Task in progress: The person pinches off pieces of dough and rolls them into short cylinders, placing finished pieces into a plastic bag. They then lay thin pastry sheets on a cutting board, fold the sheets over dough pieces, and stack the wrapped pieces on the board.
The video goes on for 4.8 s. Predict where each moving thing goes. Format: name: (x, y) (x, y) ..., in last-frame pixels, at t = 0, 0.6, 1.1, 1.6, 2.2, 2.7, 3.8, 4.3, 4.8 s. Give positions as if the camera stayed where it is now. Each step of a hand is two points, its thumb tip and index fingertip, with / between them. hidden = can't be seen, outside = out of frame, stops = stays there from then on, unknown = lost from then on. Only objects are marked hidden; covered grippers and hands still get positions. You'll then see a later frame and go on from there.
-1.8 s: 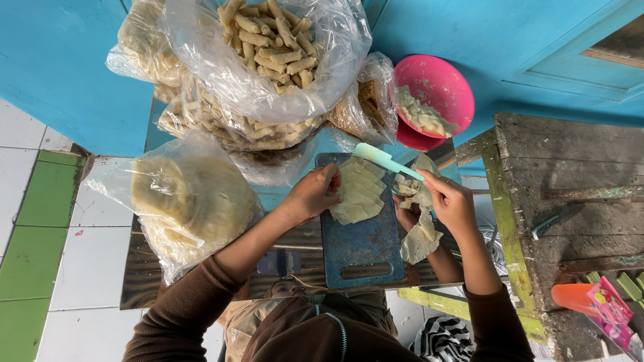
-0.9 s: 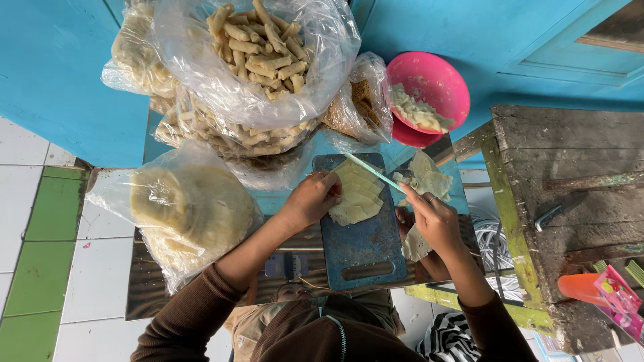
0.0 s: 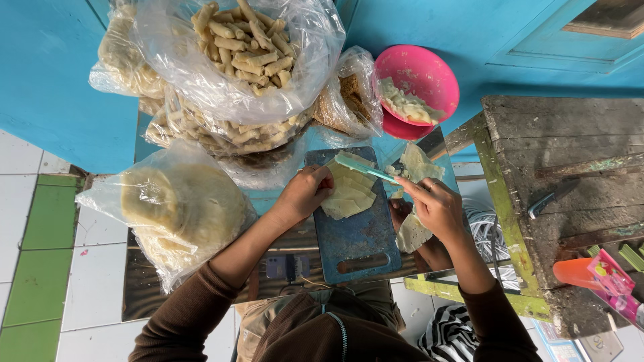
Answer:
light turquoise spatula: (369, 170) (388, 161) (391, 161) (393, 155) (396, 158) (396, 161) (380, 150) (419, 105) (419, 105)
left hand: (329, 192)/(327, 185) (330, 192)/(329, 185) (331, 192)/(329, 185) (332, 192)/(329, 186) (334, 193)/(332, 186) (333, 194)/(330, 187) (333, 193)/(330, 186) (361, 207)/(367, 199) outside/(433, 331)
right hand: (414, 190)/(400, 176) (429, 172)/(422, 163) (427, 171)/(420, 163) (427, 171)/(422, 162) (433, 179)/(430, 168) (429, 181)/(426, 171) (420, 172)/(414, 162) (432, 114)/(442, 94) (367, 125)/(372, 123)

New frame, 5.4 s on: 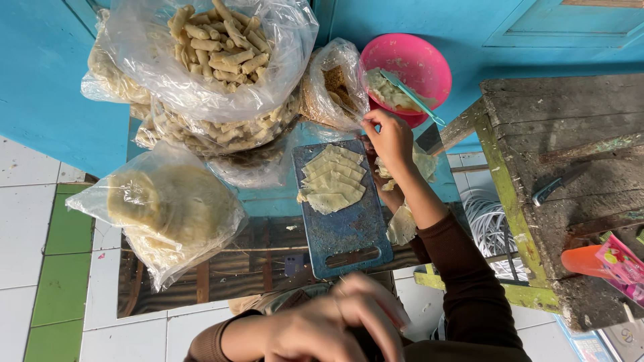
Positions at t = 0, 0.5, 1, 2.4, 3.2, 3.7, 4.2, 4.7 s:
small clear plastic spoon: (352, 115) (359, 111) (362, 111) (371, 148) (362, 203) (365, 199) (362, 109) hidden
left hand: outside (318, 202)/(311, 193) (308, 188)/(301, 180) (313, 199)/(305, 191) (319, 197)/(309, 192) (320, 198)/(313, 194) (323, 202)/(320, 186) (333, 218)/(327, 194)
right hand: (360, 118)/(365, 114) (366, 110)/(365, 110) (373, 106)/(373, 106) (399, 160)/(398, 159) (389, 209)/(386, 199) (393, 206)/(388, 202) (379, 110)/(385, 100) (365, 203)/(372, 197)

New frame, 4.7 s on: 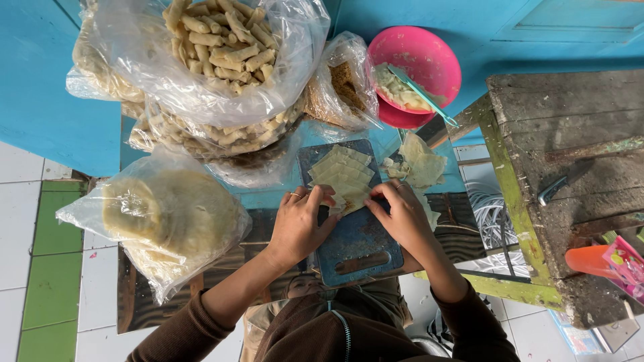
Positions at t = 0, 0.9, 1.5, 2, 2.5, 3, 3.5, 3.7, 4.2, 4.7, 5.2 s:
thin pale pastry sheet: (348, 204) (344, 207) (341, 205) (339, 204) (341, 204) (342, 201) (344, 191) (345, 195) (343, 191) (343, 180) (358, 159)
left hand: (336, 218)/(330, 194) (333, 209)/(331, 205) (333, 199)/(333, 194) (338, 219)/(334, 198) (338, 200)/(327, 192) (335, 204)/(335, 195) (337, 188)/(329, 181) (337, 196)/(333, 191) (334, 186)/(320, 181) (334, 187)/(321, 163) (331, 184)/(320, 176)
right hand: (367, 202)/(375, 195) (351, 218)/(349, 203) (347, 199)/(348, 194) (350, 204)/(349, 195) (350, 201)/(352, 196) (347, 200)/(350, 194) (349, 191)/(352, 184) (350, 200)/(351, 191) (347, 190)/(349, 183) (360, 181)/(345, 161) (366, 156)/(364, 142)

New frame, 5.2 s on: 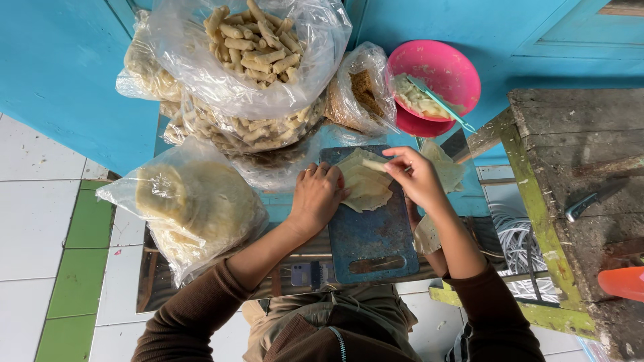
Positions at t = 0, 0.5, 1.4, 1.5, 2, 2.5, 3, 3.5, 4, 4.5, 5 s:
small clear plastic spoon: hidden hidden (388, 127) (387, 127) (393, 120) (392, 174) (380, 208) (388, 139) hidden hidden hidden
thin pale pastry sheet: (375, 165) outside hidden hidden hidden hidden hidden hidden hidden hidden hidden
left hand: (347, 192)/(337, 183) (353, 192)/(349, 183) (353, 201)/(348, 181) (354, 200)/(348, 180) (356, 203)/(349, 183) (361, 214)/(344, 177) (346, 214)/(338, 175) (346, 217)/(335, 183) (342, 218)/(329, 192) (351, 217)/(342, 195) (354, 219)/(351, 195)
right hand: (384, 165)/(383, 152) (371, 18)/(378, 10) (399, 129)/(401, 122) (396, 130)/(397, 124) (410, 126)/(407, 120) (420, 187)/(415, 180) (408, 217)/(405, 208) (411, 155)/(412, 148) (387, 163)/(399, 159) (383, 204)/(389, 197) (382, 201)/(389, 195)

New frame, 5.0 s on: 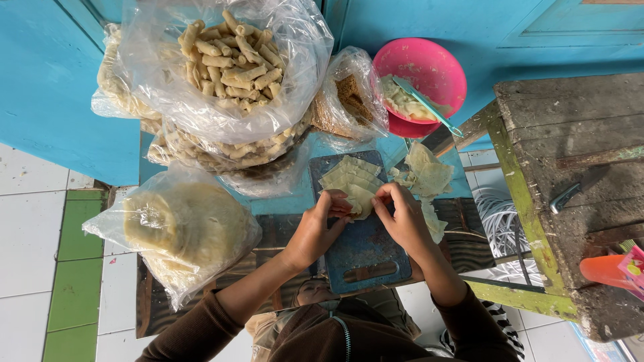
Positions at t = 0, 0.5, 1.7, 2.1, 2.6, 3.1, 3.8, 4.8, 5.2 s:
thin pale pastry sheet: (359, 204) (356, 203) (350, 208) (350, 206) (350, 204) (351, 200) (350, 184) stops
left hand: (347, 220)/(343, 198) (346, 221)/(345, 198) (334, 222)/(346, 207) (342, 205)/(340, 201) (347, 202)/(338, 201) (350, 207)/(343, 201) (347, 179)/(341, 177) (344, 183)/(335, 183) (347, 189)/(344, 181)
right hand: (374, 200)/(380, 194) (364, 209)/(369, 196) (364, 220)/(361, 211) (357, 211)/(357, 204) (358, 201)/(363, 198) (358, 199)/(358, 193) (357, 188)/(357, 180) stops

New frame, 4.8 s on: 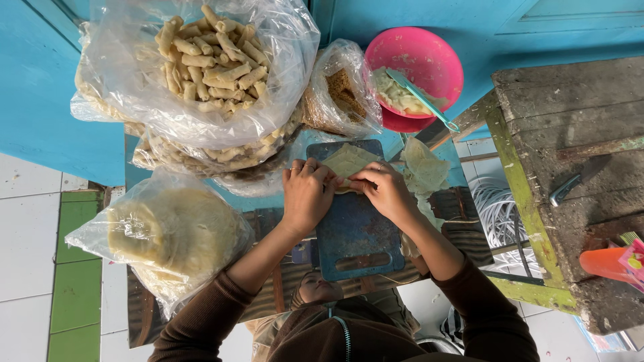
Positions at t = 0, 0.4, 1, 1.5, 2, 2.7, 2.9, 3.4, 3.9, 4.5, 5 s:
small clear plastic spoon: hidden hidden hidden hidden (364, 110) (364, 112) (367, 109) (381, 133) (376, 180) (376, 178) hidden
thin pale pastry sheet: (343, 183) (347, 183) (343, 173) (392, 51) hidden hidden hidden hidden hidden hidden hidden
left hand: (339, 179)/(331, 179) (343, 185)/(339, 178) (337, 176)/(327, 166) (341, 178)/(328, 172) (340, 174)/(335, 163) (339, 179)/(335, 165) (339, 178)/(330, 163) (351, 189)/(333, 161) (353, 194)/(333, 161) (356, 195)/(335, 160) (352, 194)/(339, 160)
right hand: (354, 184)/(352, 176) (356, 185)/(354, 175) (362, 177)/(348, 166) (397, 76)/(411, 71) (363, 109)/(371, 103) (368, 108)/(367, 100) (380, 105)/(379, 97) (406, 143)/(404, 133) (401, 187)/(398, 177) (405, 185)/(402, 174) (374, 138)/(381, 125)

